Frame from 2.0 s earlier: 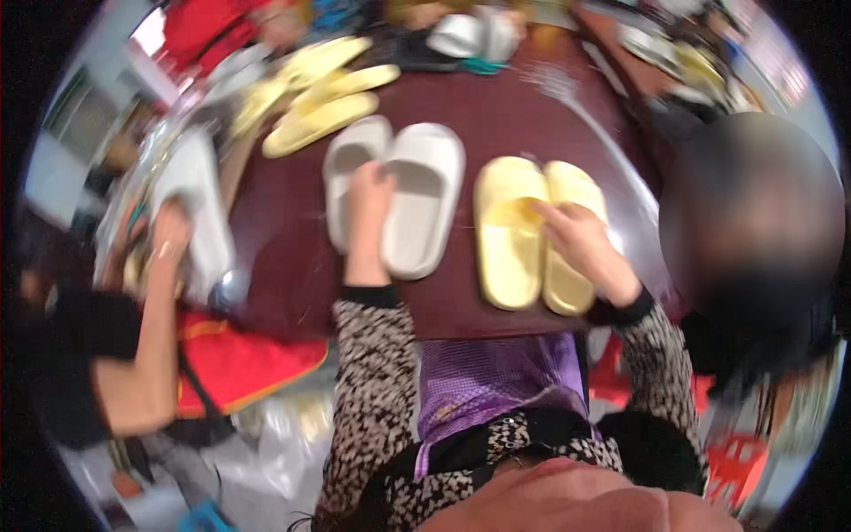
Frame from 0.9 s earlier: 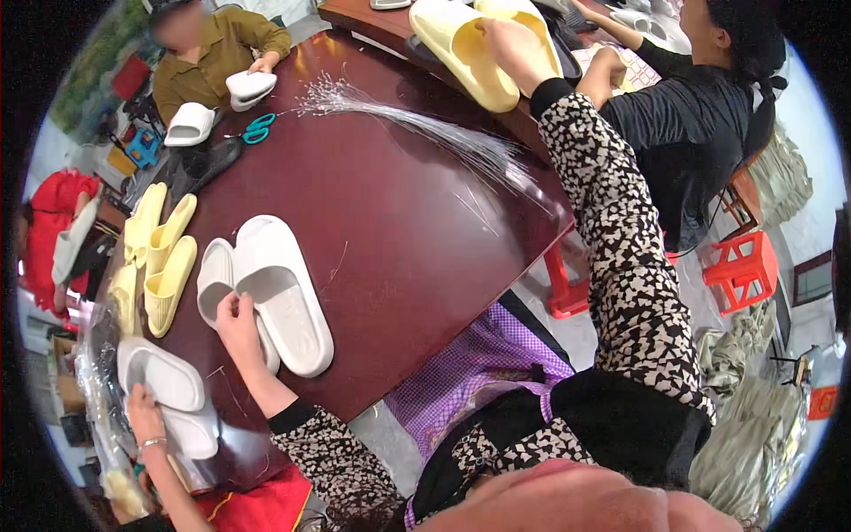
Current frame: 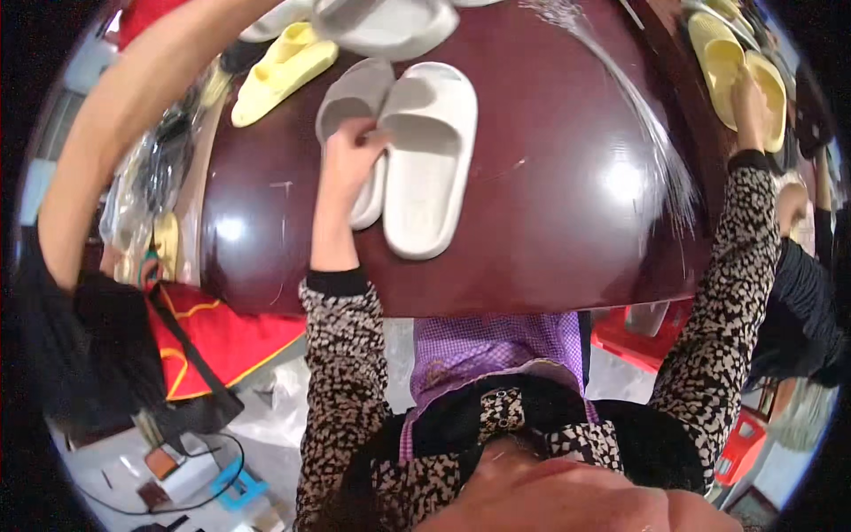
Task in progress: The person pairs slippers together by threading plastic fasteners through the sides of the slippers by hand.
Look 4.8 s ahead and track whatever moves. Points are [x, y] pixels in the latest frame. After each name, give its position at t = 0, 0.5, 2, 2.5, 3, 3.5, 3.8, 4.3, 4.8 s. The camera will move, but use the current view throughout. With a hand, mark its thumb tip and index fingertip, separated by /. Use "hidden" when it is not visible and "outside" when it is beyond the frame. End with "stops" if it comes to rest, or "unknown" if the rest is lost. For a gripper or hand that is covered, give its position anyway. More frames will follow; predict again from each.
pair of yellow slippers: [738, 80] [692, 75] stops
light grey slipper: [351, 133] [399, 159] [432, 177] stops
light grey slipper: [428, 157] [476, 161] [508, 167] stops
pair of light grey slippers: [386, 20] [386, 20] outside [714, 57] [700, 50] [700, 50] [700, 50] hidden hidden
bundle of clear plastic fasteners: [632, 100] [632, 100] [632, 100] [632, 100] [597, 80] [582, 75] [579, 94] [579, 94] [573, 90]
left hand: [380, 133]/[370, 123] [435, 143]/[424, 136] [445, 145]/[439, 143] [449, 140]/[443, 136] [450, 144]/[444, 138] [460, 155]/[460, 141] [465, 163]/[464, 148] [377, 167]/[377, 163] [537, 143]/[538, 126]
right hand: [737, 73]/[737, 68] [637, 70]/[633, 56] outside [714, 47]/[714, 37] [587, 79]/[586, 70] [579, 65]/[575, 63] [607, 54]/[600, 43] [603, 68]/[598, 56] [583, 91]/[581, 81]

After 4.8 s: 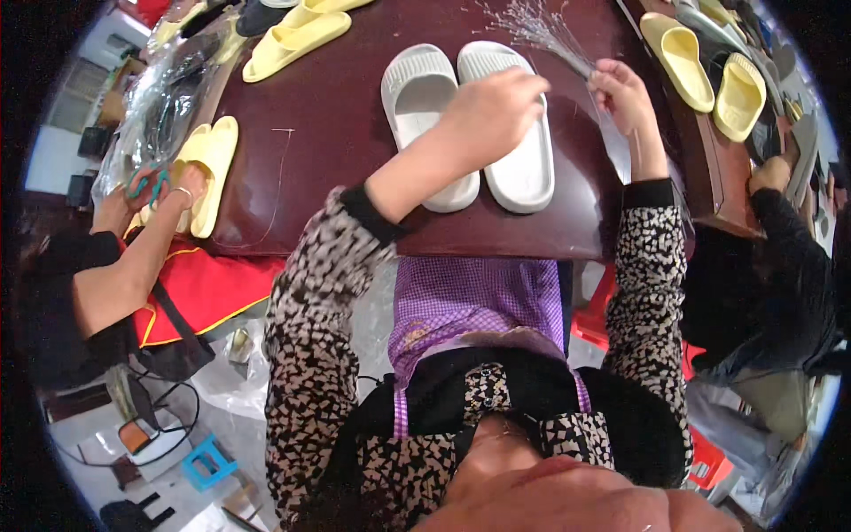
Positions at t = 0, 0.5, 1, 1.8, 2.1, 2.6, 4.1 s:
light grey slipper: [509, 133] [509, 133] [509, 133] [509, 133] [509, 133] [509, 133] [538, 125]
bundle of clear plastic fasteners: [592, 77] [597, 102] [603, 92] [619, 89] stops
left hand: [541, 110]/[544, 95] [598, 115]/[594, 115] [602, 98]/[606, 111] [480, 194]/[494, 194] [517, 231]/[521, 228] [413, 275]/[388, 261] [386, 237]/[379, 240]
right hand: [600, 77]/[600, 69] [627, 103]/[624, 99] [606, 103]/[613, 101] [533, 115]/[520, 111] [519, 156]/[505, 162] [599, 133]/[585, 136] [555, 80]/[558, 66]

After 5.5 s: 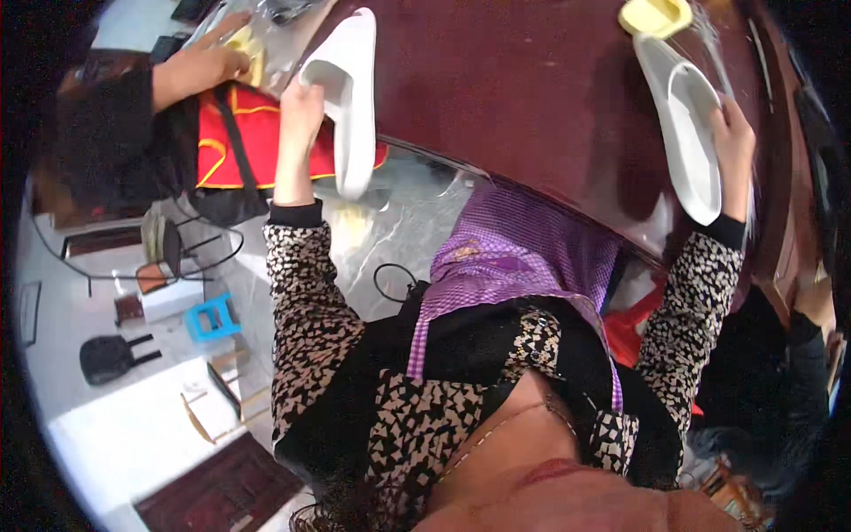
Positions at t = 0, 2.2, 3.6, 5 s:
light grey slipper: [343, 100] [535, 85] stops
light grey slipper: [683, 126] [619, 104] stops
single clear plastic fastener: hidden [613, 116] [610, 193] [628, 63]
left hand: [319, 85]/[322, 67] [595, 111]/[607, 104] [564, 150]/[568, 165] [589, 72]/[591, 83]
right hand: [713, 104]/[715, 92] [648, 137]/[628, 138] [666, 201]/[661, 191] [674, 33]/[674, 35]

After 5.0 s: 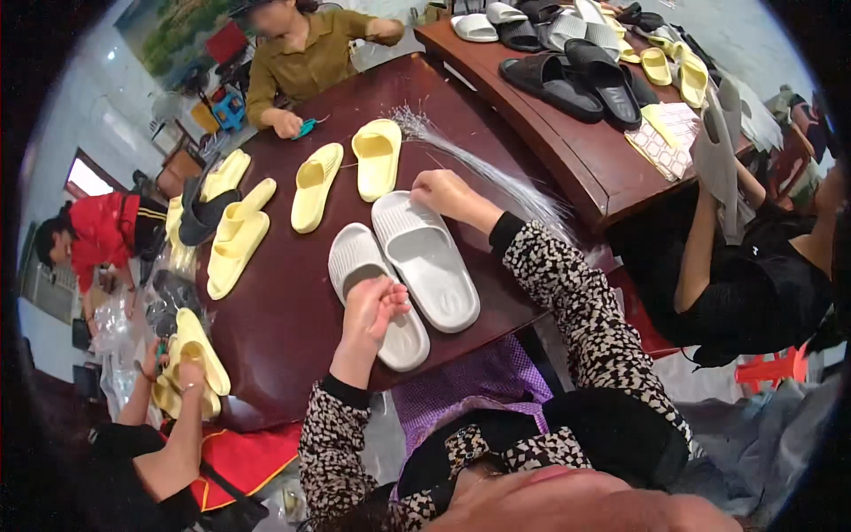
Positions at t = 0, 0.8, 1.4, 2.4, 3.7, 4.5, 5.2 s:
single clear plastic fastener: [403, 246] hidden hidden [357, 263] [376, 222] [369, 225] [368, 225]
left hand: [385, 278]/[391, 283] [378, 280]/[382, 278] [377, 294]/[381, 293] [369, 285]/[373, 284] [372, 225]/[375, 218] [362, 232]/[363, 231] [363, 228]/[365, 229]
right hand: [414, 191]/[418, 188] [420, 273]/[411, 262] [406, 200]/[422, 196] [335, 238]/[341, 240] [380, 217]/[380, 218] [378, 228]/[375, 229] [376, 229]/[374, 231]

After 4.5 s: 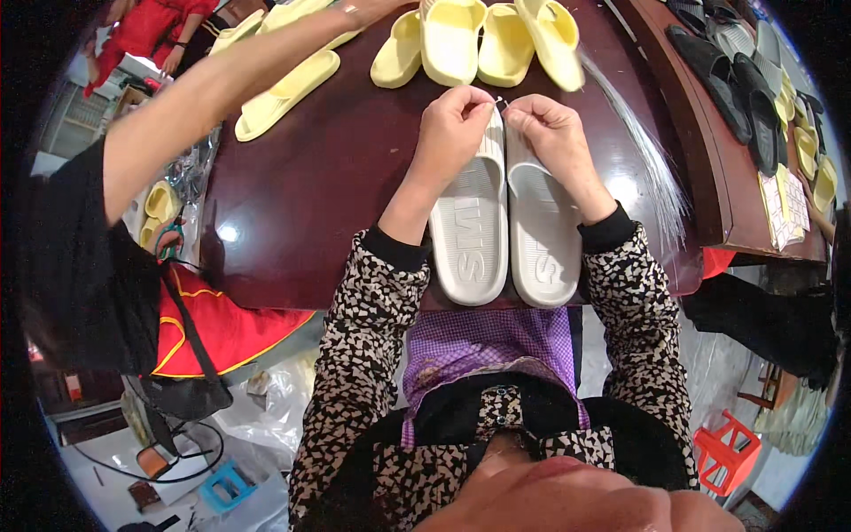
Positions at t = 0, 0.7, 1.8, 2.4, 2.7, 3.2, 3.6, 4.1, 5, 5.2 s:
light grey slipper: [469, 206] [469, 206] [469, 206] [469, 206] [469, 206] [469, 206] [469, 206] [469, 206] [448, 241] [439, 244]
light grey slipper: [543, 210] [543, 210] [543, 210] [543, 210] [543, 210] [543, 210] [543, 210] [543, 210] [522, 239] [517, 237]
single clear plastic fastener: [500, 102] [499, 102] [485, 145] hidden hidden hidden hidden hidden hidden hidden
left hand: [489, 107]/[488, 107] [492, 103]/[493, 105] [466, 145]/[471, 142] [394, 151]/[396, 147] [386, 152]/[392, 149] [389, 153]/[393, 149] [392, 151]/[397, 148] [398, 155]/[404, 154] [399, 152]/[402, 150] [391, 151]/[394, 148]
right hand: [511, 112]/[505, 111] [507, 112]/[503, 113] [499, 150]/[500, 148] [497, 160]/[490, 136] [497, 158]/[488, 139] [503, 165]/[494, 147] [531, 236]/[520, 218] [505, 227]/[489, 201] [485, 230]/[485, 219] [478, 226]/[487, 221]

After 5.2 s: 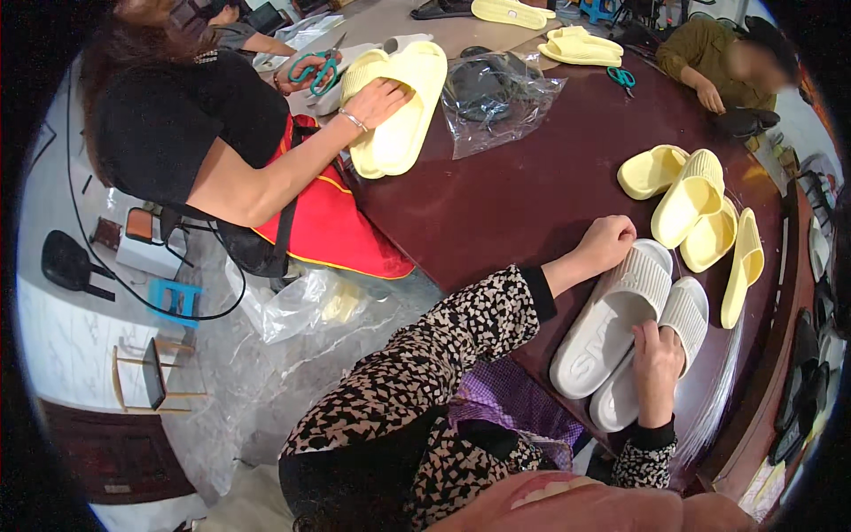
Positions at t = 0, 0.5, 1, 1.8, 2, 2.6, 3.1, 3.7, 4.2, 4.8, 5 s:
light grey slipper: [612, 317] [628, 330] [736, 313] hidden hidden hidden hidden hidden hidden hidden hidden
light grey slipper: [652, 355] [664, 367] [749, 354] hidden hidden hidden hidden hidden hidden hidden hidden
bundle of clear plastic fasteners: [726, 370] [726, 370] [726, 370] [726, 370] [726, 370] [726, 370] [726, 370] [726, 370] [742, 332] [743, 322] [742, 312]
pair of yellow slippers: [714, 233] [714, 233] [714, 233] [714, 233] [724, 219] [720, 195] [787, 289] hidden hidden hidden hidden
left hand: [630, 233]/[630, 233] [633, 238]/[633, 237] [649, 214]/[650, 214] [650, 211]/[651, 212] [644, 211]/[645, 212] [641, 210]/[642, 211] [649, 212]/[651, 214] [641, 216]/[643, 218] [662, 245]/[663, 247] [668, 322]/[672, 320] [664, 300]/[668, 298]
right hand: [642, 329]/[649, 331] [659, 345]/[663, 348] [732, 335]/[738, 336] [801, 294]/[803, 288] [746, 239]/[747, 229] [722, 181]/[730, 182] [774, 269]/[777, 259] [794, 383]/[800, 377] [733, 370]/[739, 367] [742, 339]/[743, 342] [744, 334]/[745, 336]

